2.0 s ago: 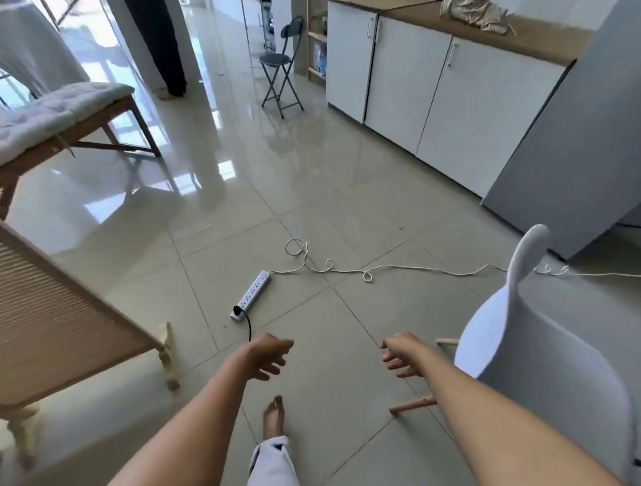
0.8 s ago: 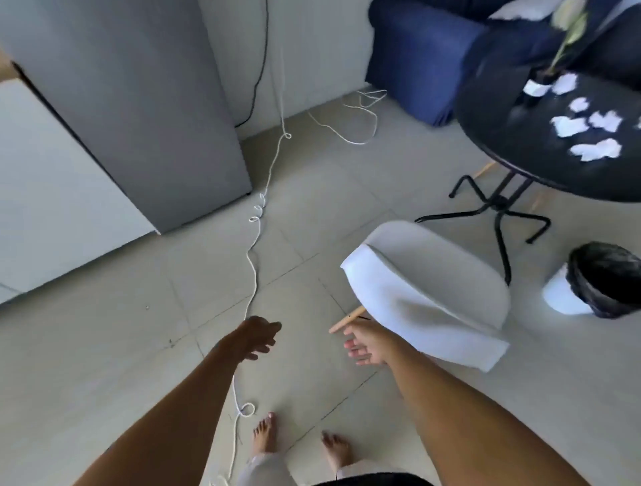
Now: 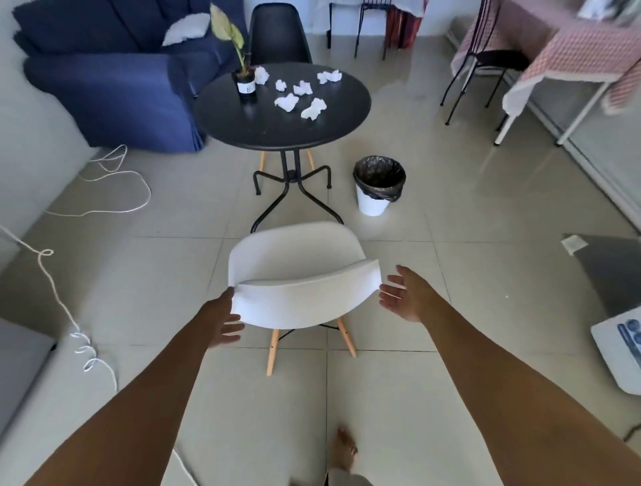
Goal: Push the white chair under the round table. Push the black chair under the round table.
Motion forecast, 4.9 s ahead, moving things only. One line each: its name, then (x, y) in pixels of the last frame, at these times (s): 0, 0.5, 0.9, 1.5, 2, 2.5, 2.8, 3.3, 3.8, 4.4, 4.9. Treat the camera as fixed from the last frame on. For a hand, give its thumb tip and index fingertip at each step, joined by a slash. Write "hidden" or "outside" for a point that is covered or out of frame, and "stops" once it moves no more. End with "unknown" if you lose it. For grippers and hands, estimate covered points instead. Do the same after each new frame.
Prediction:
white chair: (301, 276) (302, 275) (301, 274) (298, 237) (296, 205) (297, 204) (290, 221) stops
left hand: (235, 291)/(235, 307) (249, 271)/(240, 291) (254, 293)/(260, 287) (261, 211)/(257, 208) (249, 190)/(253, 183) (251, 184)/(255, 184) (243, 193)/(249, 203) (360, 230)/(355, 239) (442, 201)/(432, 213) (482, 136)/(477, 142) (478, 99)/(465, 109)
right hand: (392, 269)/(384, 281) (369, 237)/(364, 252) (361, 274)/(359, 273) (343, 218)/(338, 221) (335, 190)/(332, 189) (337, 183)/(337, 191) (356, 196)/(356, 206) (464, 258)/(458, 266) (536, 236)/(531, 241) (569, 174)/(564, 185) (542, 106)/(540, 117)

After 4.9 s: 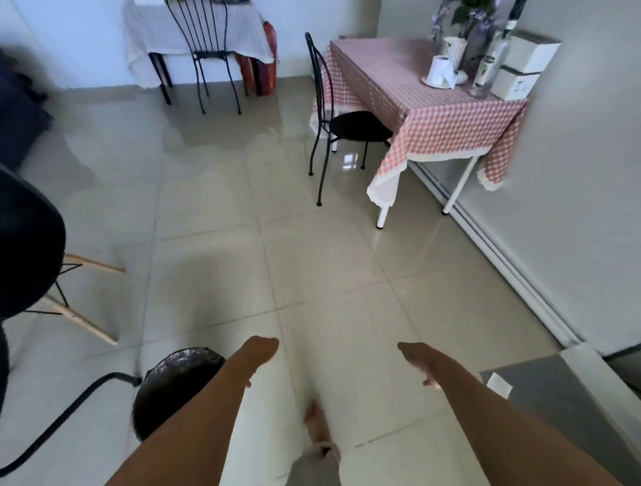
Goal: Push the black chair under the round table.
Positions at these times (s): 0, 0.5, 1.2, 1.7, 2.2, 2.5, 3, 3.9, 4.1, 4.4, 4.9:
black plastic chair: (25, 246) (25, 246) (25, 246) (25, 246) (25, 246) (25, 246) (25, 246) outside outside outside outside
left hand: (278, 336)/(265, 344) (228, 217)/(224, 231) (134, 165)/(139, 178) (89, 135)/(96, 148) (41, 134)/(51, 140) (14, 147)/(27, 153) outside/(6, 154) outside outside outside outside
right hand: (399, 337)/(403, 341) (317, 204)/(320, 208) (194, 133)/(197, 134) (145, 108)/(151, 118) (58, 99)/(64, 109) (7, 111)/(10, 114) outside outside outside outside outside

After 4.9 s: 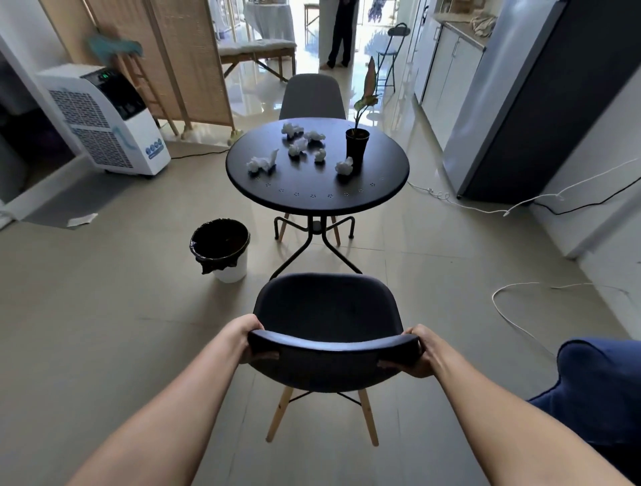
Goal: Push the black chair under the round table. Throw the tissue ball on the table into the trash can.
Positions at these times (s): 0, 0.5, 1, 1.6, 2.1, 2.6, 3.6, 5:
black plastic chair: (327, 331) (323, 274) (322, 256) (299, 229) stops
left hand: (258, 344)/(266, 346) (270, 281)/(280, 282) (272, 270)/(278, 267) (242, 277)/(240, 287) (63, 410)/(58, 420) outside (58, 134)/(62, 143) (243, 63)/(242, 64)
right hand: (394, 352)/(393, 355) (380, 281)/(379, 287) (373, 269)/(370, 272) (359, 287)/(359, 301) (214, 342)/(217, 351) (110, 283)/(109, 284) (132, 136)/(135, 140) (266, 81)/(265, 84)

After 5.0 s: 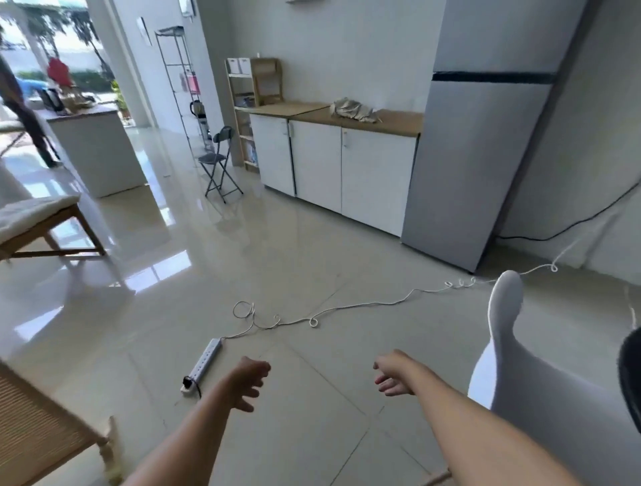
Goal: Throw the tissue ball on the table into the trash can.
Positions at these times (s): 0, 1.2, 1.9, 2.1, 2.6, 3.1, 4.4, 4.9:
left hand: (269, 370)/(267, 374) outside outside outside outside outside outside outside
right hand: (378, 367)/(379, 375) outside outside outside outside unknown

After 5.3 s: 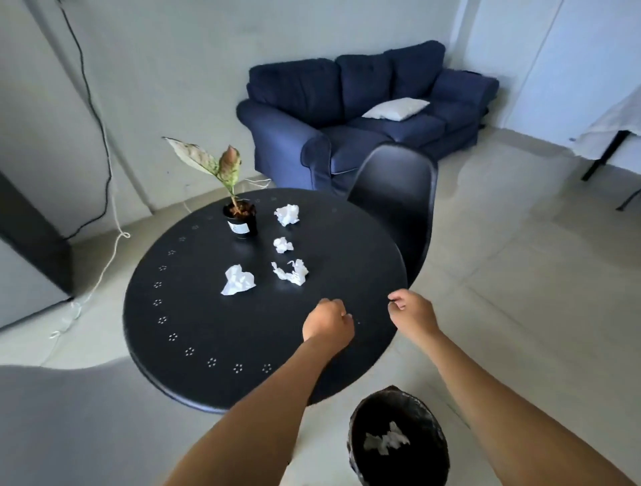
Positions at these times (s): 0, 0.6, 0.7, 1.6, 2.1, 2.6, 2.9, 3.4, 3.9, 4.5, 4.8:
crumpled white tissue: (237, 280) (241, 275) (243, 279) (424, 387) (403, 431) (405, 441) hidden hidden hidden hidden hidden
crumpled white tissue: (291, 273) (279, 272) (290, 272) (482, 406) (430, 442) hidden hidden hidden hidden hidden hidden
small crumpled white tissue: (282, 245) (282, 245) (282, 245) (282, 245) (282, 245) (282, 245) (282, 245) (282, 245) (282, 245) (288, 256) (296, 258)
crumpled white tissue: (286, 214) (286, 214) (286, 214) (286, 214) (286, 214) (286, 214) (286, 214) (286, 214) (286, 214) (291, 222) (309, 223)
left hand: (340, 311)/(338, 313) (243, 282)/(243, 263) (244, 290)/(249, 275) (422, 395)/(429, 393) (401, 441)/(402, 436) (402, 437)/(410, 422) (422, 423)/(426, 408) (336, 302)/(337, 297) (267, 247)/(263, 236) (279, 255)/(287, 249) (288, 258)/(296, 252)
right hand: (390, 303)/(386, 296) (295, 281)/(276, 270) (298, 280)/(288, 277) (477, 418)/(474, 410) (427, 454)/(431, 439) (434, 455)/(436, 446) (463, 442)/(463, 429) (399, 302)/(397, 296) (312, 221)/(310, 221) (303, 219)/(286, 221) (325, 221)/(316, 225)

